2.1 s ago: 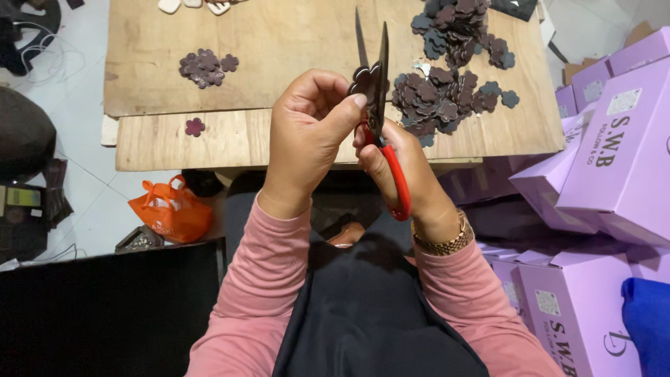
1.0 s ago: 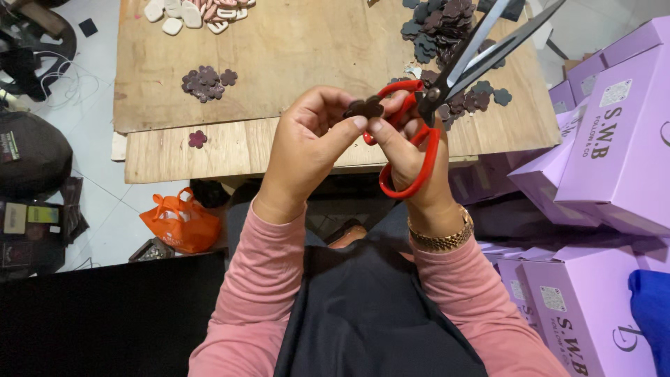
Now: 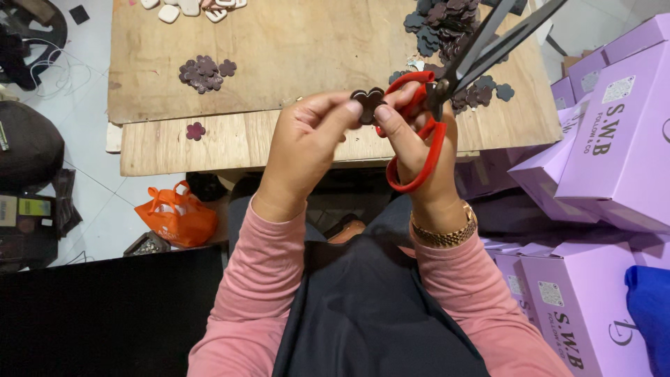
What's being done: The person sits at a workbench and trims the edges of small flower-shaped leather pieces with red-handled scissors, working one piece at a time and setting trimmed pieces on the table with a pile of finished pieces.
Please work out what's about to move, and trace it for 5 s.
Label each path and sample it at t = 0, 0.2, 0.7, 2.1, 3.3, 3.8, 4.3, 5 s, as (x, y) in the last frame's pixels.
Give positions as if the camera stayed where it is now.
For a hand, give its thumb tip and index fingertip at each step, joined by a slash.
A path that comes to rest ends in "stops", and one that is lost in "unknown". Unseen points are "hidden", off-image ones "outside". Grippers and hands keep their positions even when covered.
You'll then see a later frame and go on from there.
large red-handled scissors: (441, 89) (445, 90) (438, 89) (343, 129) (343, 124) (343, 123) (343, 121) (345, 114)
dark brown leather flower piece: (367, 105) (369, 104) (352, 97) (329, 80) (332, 79) (331, 80) (329, 79) (333, 74)
left hand: (351, 104)/(368, 95) (296, 87)/(321, 53) (346, 102)/(340, 104) (322, 89)/(299, 59) (323, 88)/(301, 63) (323, 89)/(300, 64) (322, 88)/(301, 64) (325, 86)/(330, 92)
right hand: (384, 110)/(397, 101) (387, 106)/(396, 104) (392, 98)/(392, 108) (321, 159)/(323, 147) (333, 145)/(330, 155) (336, 144)/(334, 156) (334, 142)/(335, 153) (342, 135)/(334, 150)

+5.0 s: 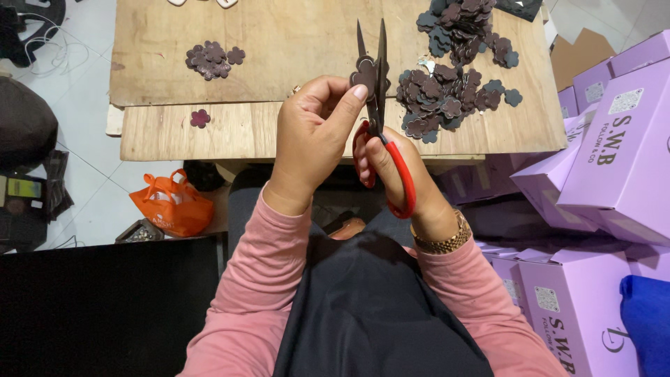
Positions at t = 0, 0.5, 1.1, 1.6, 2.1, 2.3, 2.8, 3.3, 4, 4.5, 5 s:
large red-handled scissors: (377, 119) (374, 132) (374, 136) (374, 136) (374, 133) (376, 132) (372, 132) (373, 132) (441, 100) (434, 105) (440, 112)
dark brown leather flower piece: (368, 78) (354, 73) (362, 90) (364, 92) (363, 89) (364, 88) (365, 90) (364, 92) (375, 98) (374, 105) (365, 101)
left hand: (360, 90)/(363, 95) (344, 84)/(346, 91) (352, 100)/(350, 110) (354, 101)/(352, 113) (353, 100)/(352, 110) (353, 100)/(355, 107) (355, 101)/(355, 110) (355, 103)/(355, 109) (362, 109)/(361, 103) (365, 107)/(370, 108) (357, 103)/(363, 101)
right hand: (374, 142)/(359, 155) (374, 155)/(357, 161) (369, 160)/(358, 162) (369, 160)/(359, 163) (375, 156)/(364, 168) (377, 154)/(363, 168) (371, 155)/(362, 165) (371, 154)/(361, 164) (387, 114)/(391, 109) (378, 122)/(390, 115) (383, 132)/(396, 123)

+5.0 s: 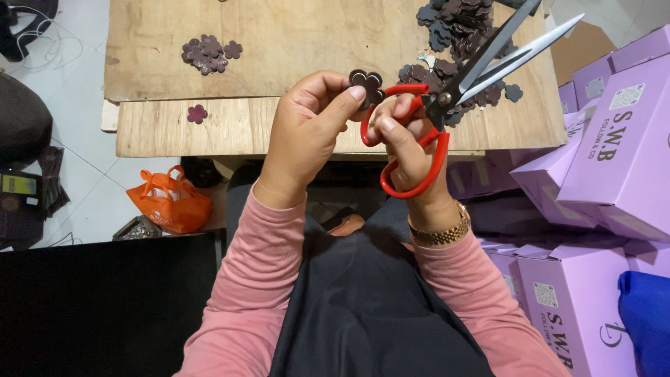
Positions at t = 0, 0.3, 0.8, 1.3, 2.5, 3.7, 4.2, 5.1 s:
large red-handled scissors: (442, 101) (395, 103) (371, 121) (370, 123) (415, 105) (432, 108) (438, 82) (509, 8)
dark brown leather flower piece: (365, 89) (356, 74) (358, 74) (361, 81) (363, 87) (353, 95) (359, 94) (364, 68)
left hand: (357, 90)/(363, 89) (348, 84)/(350, 72) (353, 86)/(346, 69) (355, 92)/(351, 76) (354, 95)/(347, 90) (346, 102)/(355, 89) (346, 103)/(352, 74) (354, 68)/(357, 53)
right hand: (384, 121)/(396, 113) (358, 142)/(368, 117) (341, 157)/(349, 134) (343, 153)/(350, 143) (376, 118)/(372, 122) (383, 125)/(392, 120) (378, 103)/(393, 95) (402, 77)/(427, 51)

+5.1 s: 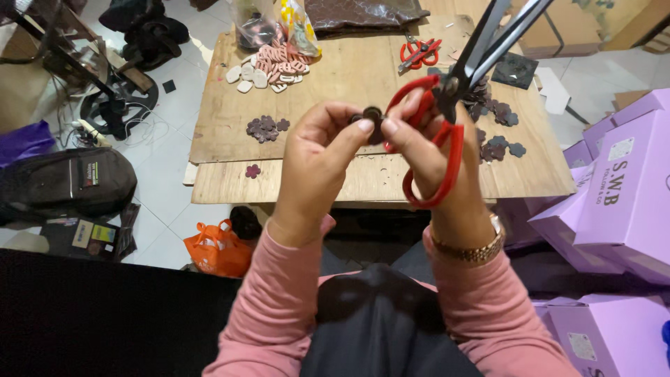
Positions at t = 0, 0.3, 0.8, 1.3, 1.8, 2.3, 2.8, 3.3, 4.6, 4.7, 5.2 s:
large red-handled scissors: (450, 89) (447, 123) (449, 132) (392, 168) (380, 182) (379, 181) (381, 181) (381, 179) (382, 190) stops
dark brown leather flower piece: (371, 125) (374, 146) (379, 145) (363, 136) (364, 146) (365, 145) (366, 146) (366, 145) (370, 158) stops
left hand: (364, 124)/(366, 116) (368, 145)/(369, 135) (375, 154)/(373, 138) (359, 144)/(363, 136) (362, 155)/(352, 132) (363, 156)/(351, 132) (364, 156)/(350, 132) (363, 155)/(348, 133) (363, 165)/(361, 171) stops
right hand: (394, 129)/(408, 114) (395, 153)/(404, 140) (392, 154)/(407, 141) (369, 193)/(369, 176) (363, 206)/(363, 195) (366, 202)/(365, 198) (369, 197)/(371, 201) (370, 195)/(372, 200) (378, 211)/(374, 210) stops

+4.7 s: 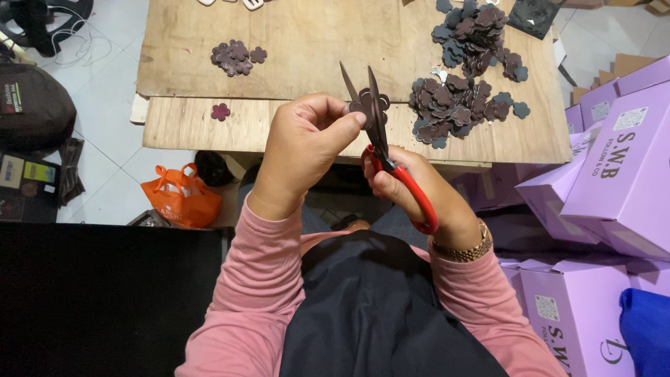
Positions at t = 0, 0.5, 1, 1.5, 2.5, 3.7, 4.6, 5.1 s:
large red-handled scissors: (381, 151) (380, 150) (378, 147) (387, 134) (307, 110) (280, 114) (416, 63) (429, 78)
dark brown leather flower piece: (370, 108) (368, 106) (367, 104) (364, 91) hidden hidden (327, 83) (344, 86)
left hand: (359, 117)/(356, 122) (357, 116)/(356, 121) (358, 115)/(357, 119) (357, 106)/(360, 102) (326, 99)/(324, 88) (297, 88)/(307, 70) (319, 87)/(335, 89) (343, 92)/(352, 89)
right hand: (376, 178)/(367, 174) (378, 172)/(370, 176) (375, 169)/(364, 174) (370, 152)/(370, 158) (338, 99)/(344, 88) (312, 100)/(319, 83) (378, 72)/(390, 68) (376, 98)/(393, 83)

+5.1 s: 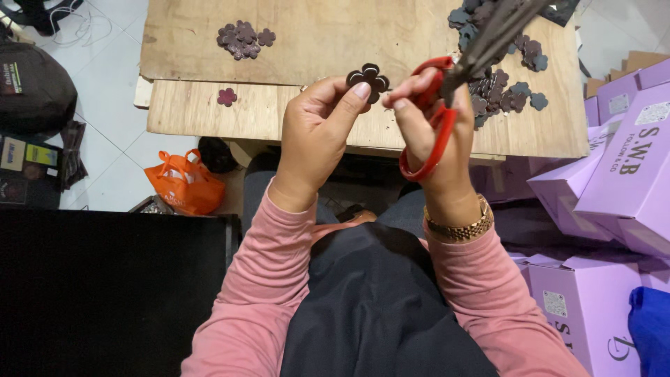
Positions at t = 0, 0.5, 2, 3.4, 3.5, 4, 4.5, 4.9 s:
large red-handled scissors: (452, 80) (478, 77) (466, 87) (454, 90) (453, 91) (467, 82) (454, 89) (462, 87)
dark brown leather flower piece: (367, 84) (393, 97) (394, 106) (377, 98) (380, 99) (387, 109) (376, 97) (389, 109)
left hand: (367, 90)/(374, 87) (339, 89)/(355, 62) (380, 107)/(381, 97) (373, 107)/(361, 76) (376, 107)/(364, 75) (381, 117)/(373, 85) (372, 107)/(360, 77) (383, 115)/(375, 84)
right hand: (399, 98)/(416, 83) (413, 98)/(431, 91) (410, 116)/(424, 102) (398, 121)/(423, 106) (397, 121)/(424, 104) (411, 120)/(427, 107) (405, 115)/(424, 106) (405, 120)/(428, 105)

